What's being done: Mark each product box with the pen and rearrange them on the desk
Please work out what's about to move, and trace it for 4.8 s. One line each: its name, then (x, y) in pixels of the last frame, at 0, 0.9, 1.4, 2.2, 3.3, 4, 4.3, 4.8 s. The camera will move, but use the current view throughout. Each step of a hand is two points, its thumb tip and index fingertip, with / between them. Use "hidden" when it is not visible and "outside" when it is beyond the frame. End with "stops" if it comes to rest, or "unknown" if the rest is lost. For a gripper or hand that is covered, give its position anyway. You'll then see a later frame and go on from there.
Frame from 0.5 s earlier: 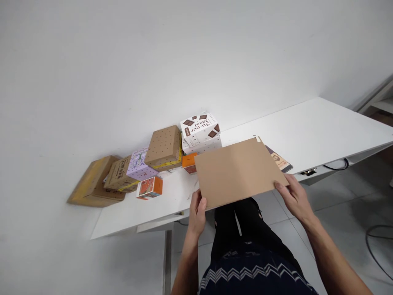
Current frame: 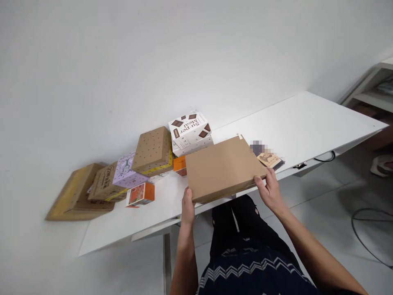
long plain brown cardboard box with yellow tape: (223, 168) (228, 165) (225, 169) (212, 172) (212, 172) (212, 172) (212, 172) (222, 169)
black pen: hidden hidden hidden (235, 159) (229, 157) (236, 154) (291, 159) hidden
right hand: (256, 176)/(255, 167) (255, 162)/(252, 164) (257, 163)/(253, 159) (226, 151)/(222, 155) (215, 160)/(220, 165) (220, 154)/(224, 160) (273, 145)/(272, 144) (255, 162)/(247, 161)

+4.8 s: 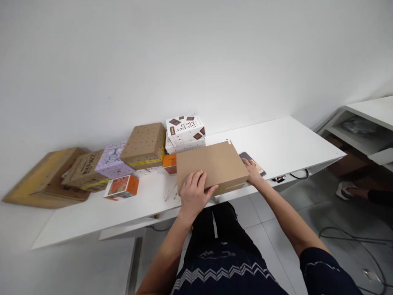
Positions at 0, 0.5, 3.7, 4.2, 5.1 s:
long plain brown cardboard box with yellow tape: (211, 168) (210, 167) (192, 172) (206, 173) (210, 172)
smartphone with a picture on its case: (252, 164) (249, 163) (222, 186) (255, 167) (256, 169)
right hand: (241, 170)/(234, 168) (248, 168)/(249, 158) (234, 177)/(216, 171) (255, 169)/(260, 160) (245, 170)/(242, 167)

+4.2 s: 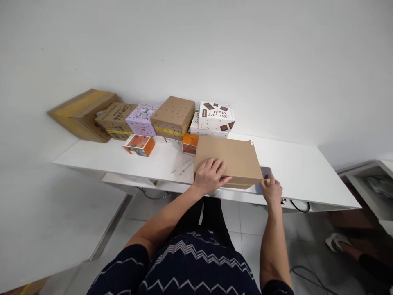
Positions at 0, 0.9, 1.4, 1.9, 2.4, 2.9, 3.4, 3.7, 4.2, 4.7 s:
long plain brown cardboard box with yellow tape: (227, 161) (229, 162) (288, 140) (285, 146) (288, 141) stops
small orange box: (190, 144) (190, 144) (190, 144) (190, 144) (191, 144) (220, 166) (223, 168) (219, 167) (216, 168) (214, 167)
left hand: (229, 179)/(227, 164) (191, 169)/(194, 161) (247, 150)/(243, 139) (255, 158)/(254, 151) (196, 152)/(180, 141) (219, 176)/(208, 155) (221, 180)/(212, 157) (219, 176)/(212, 154) (218, 177)/(205, 154) (216, 179)/(203, 157)
right hand: (264, 180)/(272, 174) (261, 175)/(255, 172) (320, 164)/(313, 161) (301, 159)/(307, 159) (277, 151)/(279, 152) (246, 173)/(249, 169) (241, 172)/(243, 168) stops

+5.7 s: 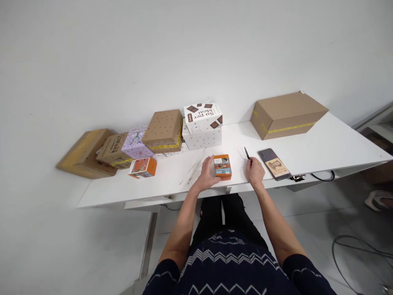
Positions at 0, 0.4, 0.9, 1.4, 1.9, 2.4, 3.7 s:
black pen: (248, 157) (249, 156) (251, 160) (268, 159) (236, 158) (231, 158) (239, 165)
left hand: (219, 176)/(213, 156) (224, 171)/(219, 156) (214, 158)/(215, 165) (215, 170)/(214, 163) (224, 173)/(224, 171) stops
right hand: (249, 161)/(249, 159) (250, 161)/(249, 158) (253, 163)/(249, 156) (264, 150)/(257, 151) (222, 153)/(222, 159) (221, 154)/(223, 163) (246, 163)/(240, 155)

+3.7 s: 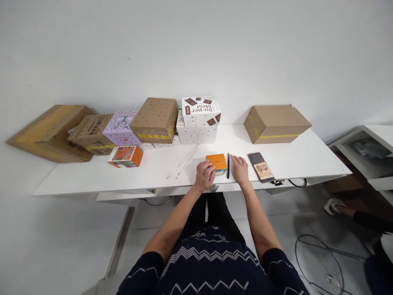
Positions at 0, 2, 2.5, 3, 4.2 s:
smartphone with a picture on its case: (261, 167) (215, 184) (215, 184) (216, 183) (247, 164)
right hand: (236, 165)/(231, 156) (224, 175)/(209, 177) (223, 175)/(208, 175) (225, 174)/(208, 173) (238, 167)/(244, 157)

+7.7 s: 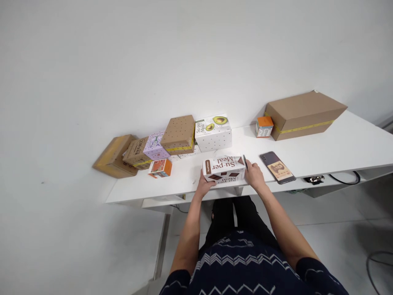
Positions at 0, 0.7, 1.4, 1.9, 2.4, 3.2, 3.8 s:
black pen: (245, 161) (260, 175) (259, 164) (263, 164) (274, 152) (254, 153) (253, 153)
white Super Meal box with chocolate pictures: (224, 170) (232, 170) (235, 170) (237, 168) (235, 169) (232, 167) (232, 167)
left hand: (218, 182)/(211, 169) (220, 175)/(212, 162) (217, 169)/(218, 165) (222, 173)/(216, 163) (243, 169)/(246, 166) stops
right hand: (247, 170)/(246, 160) (257, 163)/(255, 165) (251, 167)/(250, 166) (261, 164)/(259, 156) (265, 147)/(262, 148) (245, 152)/(244, 155) (243, 152)/(243, 155)

